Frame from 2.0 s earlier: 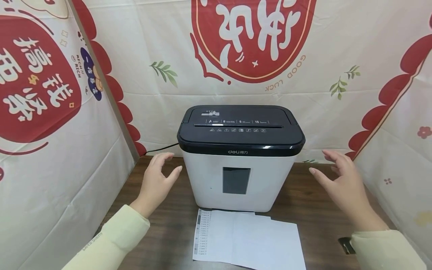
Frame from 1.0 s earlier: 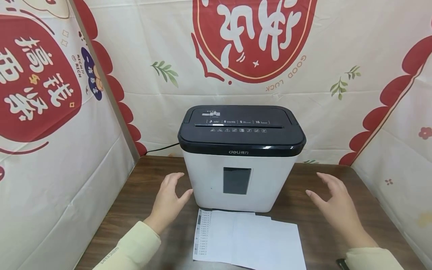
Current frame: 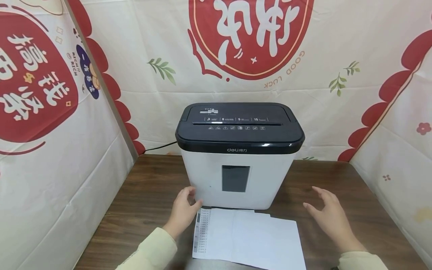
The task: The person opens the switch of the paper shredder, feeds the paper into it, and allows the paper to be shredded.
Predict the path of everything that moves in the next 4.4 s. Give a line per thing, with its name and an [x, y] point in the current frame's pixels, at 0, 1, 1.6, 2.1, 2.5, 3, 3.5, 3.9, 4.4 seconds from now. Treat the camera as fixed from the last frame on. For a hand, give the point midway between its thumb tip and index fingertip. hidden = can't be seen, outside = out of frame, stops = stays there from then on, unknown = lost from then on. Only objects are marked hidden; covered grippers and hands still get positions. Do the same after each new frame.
left hand: [206, 195] [228, 208] [236, 214] [238, 218] [239, 220] stops
right hand: [316, 196] [312, 211] [307, 222] [302, 232] stops

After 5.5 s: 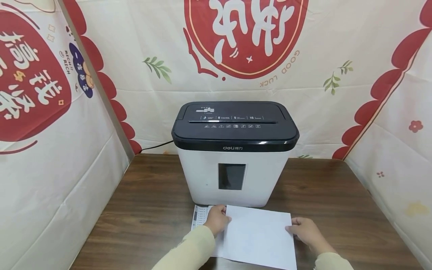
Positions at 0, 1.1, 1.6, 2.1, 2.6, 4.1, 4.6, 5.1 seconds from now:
white paper sheet: [260, 236] [257, 231] [256, 226] [254, 221] [253, 212] [248, 160] [251, 137] [246, 115]
left hand: [237, 217] [230, 215] [229, 210] [225, 207] [223, 197] [207, 149] [207, 126] [199, 104]
right hand: [294, 227] [295, 224] [297, 219] [295, 213] [297, 204] [305, 151] [311, 125] [306, 105]

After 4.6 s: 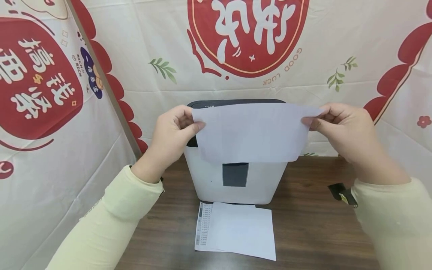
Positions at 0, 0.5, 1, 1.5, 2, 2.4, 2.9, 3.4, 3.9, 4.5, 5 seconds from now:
white paper sheet: [251, 133] [246, 113] [245, 93] [241, 93] [238, 94] [237, 94] [239, 94] [238, 91] [239, 92] stops
left hand: [209, 123] [202, 102] [205, 87] [205, 88] [202, 90] [201, 91] [204, 92] [202, 89] [202, 84] stops
right hand: [310, 121] [306, 102] [302, 86] [294, 81] [289, 80] [286, 81] [288, 79] [287, 75] [287, 76] [287, 77] [289, 78]

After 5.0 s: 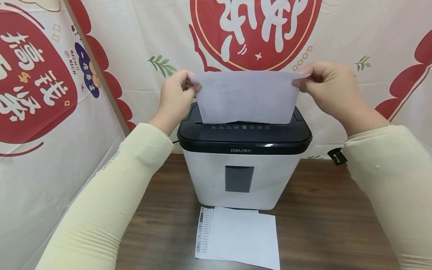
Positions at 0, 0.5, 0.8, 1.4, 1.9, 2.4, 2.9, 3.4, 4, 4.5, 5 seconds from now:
white paper sheet: [246, 97] [243, 99] [242, 99] [241, 98] [241, 100] [241, 102] [241, 104] [241, 106] [240, 108] [238, 114] [239, 120]
left hand: [207, 85] [205, 88] [204, 90] [204, 91] [205, 95] [205, 98] [206, 102] [205, 105] [205, 109] [206, 111] [207, 116]
right hand: [302, 81] [296, 85] [294, 88] [295, 94] [292, 97] [292, 100] [290, 102] [289, 105] [288, 110] [285, 117] [284, 117]

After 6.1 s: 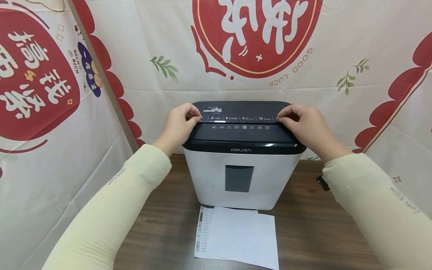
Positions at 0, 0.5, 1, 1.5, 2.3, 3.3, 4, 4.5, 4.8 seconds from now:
left hand: [207, 117] [201, 115] [201, 118] [195, 126] [192, 156] [206, 189] [213, 197] [218, 202] [220, 206]
right hand: [285, 118] [290, 117] [296, 116] [309, 118] [321, 140] [331, 165] [324, 179] [318, 186] [314, 192]

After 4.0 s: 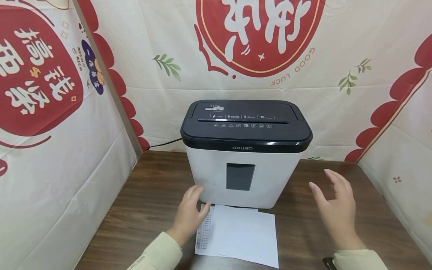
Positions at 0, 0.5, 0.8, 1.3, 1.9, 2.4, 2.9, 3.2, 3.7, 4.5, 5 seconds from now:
left hand: [214, 196] [219, 200] [220, 204] [223, 208] [223, 212] stops
right hand: [325, 179] [319, 185] [315, 191] [299, 203] [285, 214] [281, 220] [280, 220] [280, 222] stops

